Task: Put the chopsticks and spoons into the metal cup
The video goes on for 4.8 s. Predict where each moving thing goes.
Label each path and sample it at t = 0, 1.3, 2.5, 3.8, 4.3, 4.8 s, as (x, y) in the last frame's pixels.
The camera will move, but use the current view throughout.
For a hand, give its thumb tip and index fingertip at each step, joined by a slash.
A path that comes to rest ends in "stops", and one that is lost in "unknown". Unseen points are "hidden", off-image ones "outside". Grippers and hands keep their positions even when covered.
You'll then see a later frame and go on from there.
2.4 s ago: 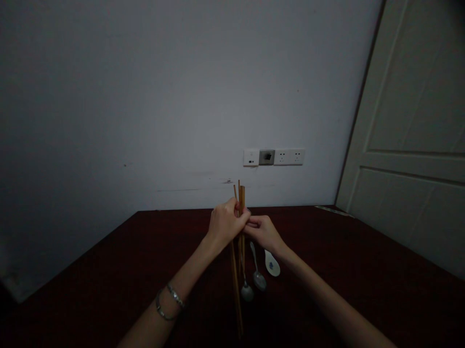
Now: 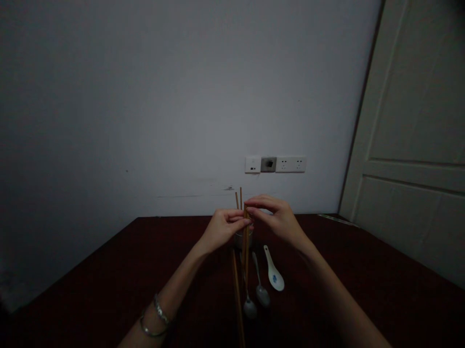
pair of wooden chopsticks: (246, 246) (238, 243) (237, 244) (246, 204) (244, 208) (242, 208)
left hand: (252, 221)/(256, 219) (241, 214)/(244, 214) (239, 213)/(241, 210) (205, 234)/(207, 231) stops
right hand: (250, 209)/(244, 206) (248, 228)/(244, 228) (234, 237)/(238, 240) (245, 205)/(247, 206) (243, 211)/(244, 212) (243, 212)/(244, 213)

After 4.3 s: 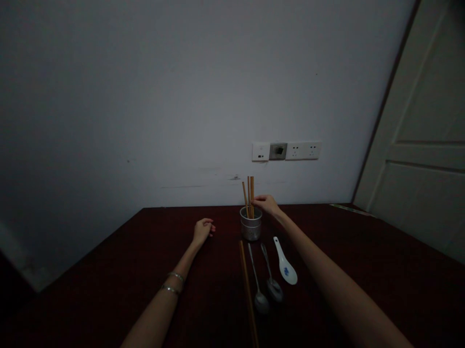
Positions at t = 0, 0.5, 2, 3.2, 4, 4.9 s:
left hand: (212, 224)/(213, 222) (211, 225)/(214, 223) (211, 224)/(214, 223) (242, 249)/(236, 252) (248, 255)/(241, 253) (245, 252)/(240, 248)
right hand: (250, 201)/(252, 203) (250, 202)/(251, 204) (289, 244)/(297, 234) (290, 245)/(297, 235) unknown

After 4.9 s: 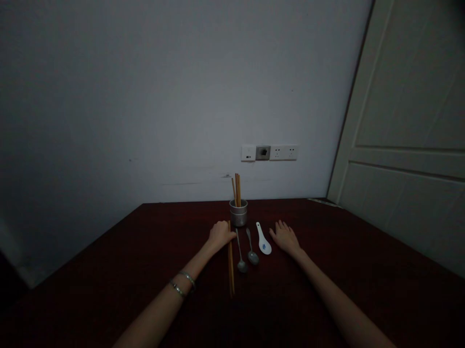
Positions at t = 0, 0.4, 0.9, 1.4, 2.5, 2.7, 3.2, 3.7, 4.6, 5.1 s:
pair of wooden chopsticks: (231, 260) (228, 235) (235, 216) (238, 214) (237, 217) (236, 217) (236, 218) (236, 214) (236, 214) (227, 209)
left hand: (232, 233)/(228, 232) (230, 210)/(227, 213) (235, 192)/(231, 196) (241, 195)/(236, 198) (239, 191)/(240, 196) (241, 193)/(241, 197) (242, 196)/(243, 200) (241, 196)/(243, 199) (241, 196)/(242, 201) (231, 189)/(233, 194)
right hand: (271, 230)/(277, 223) (274, 214)/(272, 211) (232, 216)/(232, 215) (233, 213)/(235, 217) (234, 219)/(233, 223) (233, 221)/(232, 224) (254, 192)/(249, 191) (239, 187)/(236, 180) (236, 187)/(235, 183) (246, 186)/(243, 185)

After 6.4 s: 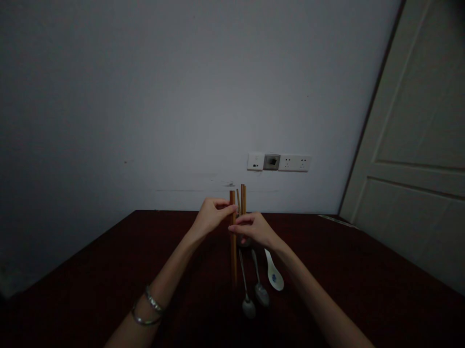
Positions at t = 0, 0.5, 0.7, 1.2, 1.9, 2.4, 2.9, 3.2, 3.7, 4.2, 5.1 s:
pair of wooden chopsticks: (233, 238) (252, 204) (258, 185) (249, 199) (248, 205) stops
left hand: (239, 207)/(238, 212) (223, 208)/(218, 205) (222, 217)/(219, 217) (220, 226)/(220, 232) (220, 227)/(221, 233) (220, 227)/(221, 233) (220, 227)/(221, 233) (220, 227)/(221, 233) (221, 229)/(221, 233) (218, 229)/(219, 231) (231, 265)/(238, 258)
right hand: (229, 228)/(232, 232) (250, 196)/(250, 199) (255, 180)/(256, 183) (247, 194)/(249, 196) (246, 205)/(247, 207) (245, 208)/(247, 210) (245, 208)/(247, 210) (246, 210)/(247, 211) (276, 240)/(276, 233) (281, 248)/(279, 242) (282, 249)/(280, 242)

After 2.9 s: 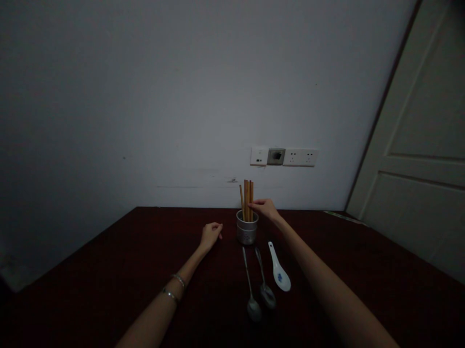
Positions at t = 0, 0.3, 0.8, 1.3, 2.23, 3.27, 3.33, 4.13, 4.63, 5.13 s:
long-handled round metal spoon: (249, 285) (249, 285) (249, 285) (249, 285) (249, 285) (250, 284) (250, 284) (258, 241) (262, 222) (255, 223)
left hand: (222, 224)/(223, 230) (223, 224)/(223, 230) (223, 226)/(223, 231) (221, 226)/(221, 228) (234, 264)/(241, 257) (246, 279)/(251, 280) (246, 279)/(251, 280) (257, 245)/(263, 241) (264, 229)/(264, 227) (259, 230)/(258, 228)
right hand: (248, 205)/(250, 207) (249, 206)/(251, 207) (281, 237)/(280, 230) (286, 246)/(283, 239) (287, 247)/(284, 239) (287, 247)/(284, 240) (287, 247)/(284, 240) (287, 247)/(284, 240) (287, 246)/(284, 240) (285, 220)/(280, 217)

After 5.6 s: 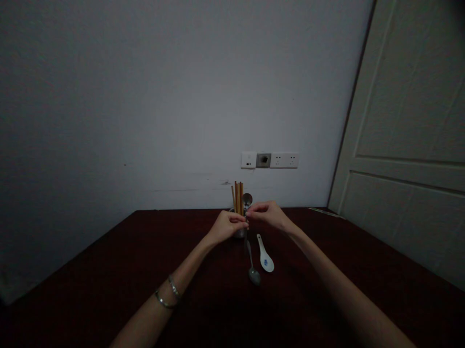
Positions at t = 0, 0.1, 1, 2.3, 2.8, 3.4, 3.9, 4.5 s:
long-handled round metal spoon: (246, 218) (245, 218) (241, 189) (235, 206) stops
left hand: (248, 226)/(249, 225) (248, 226)/(248, 226) (214, 212)/(218, 218) (212, 221)/(217, 227) (213, 221)/(218, 227) stops
right hand: (247, 214)/(247, 216) (247, 214)/(246, 216) (242, 183)/(242, 184) (234, 208)/(235, 208) (234, 208)/(235, 209) (235, 210)/(237, 210) (235, 211)/(237, 211) (239, 210)/(239, 210)

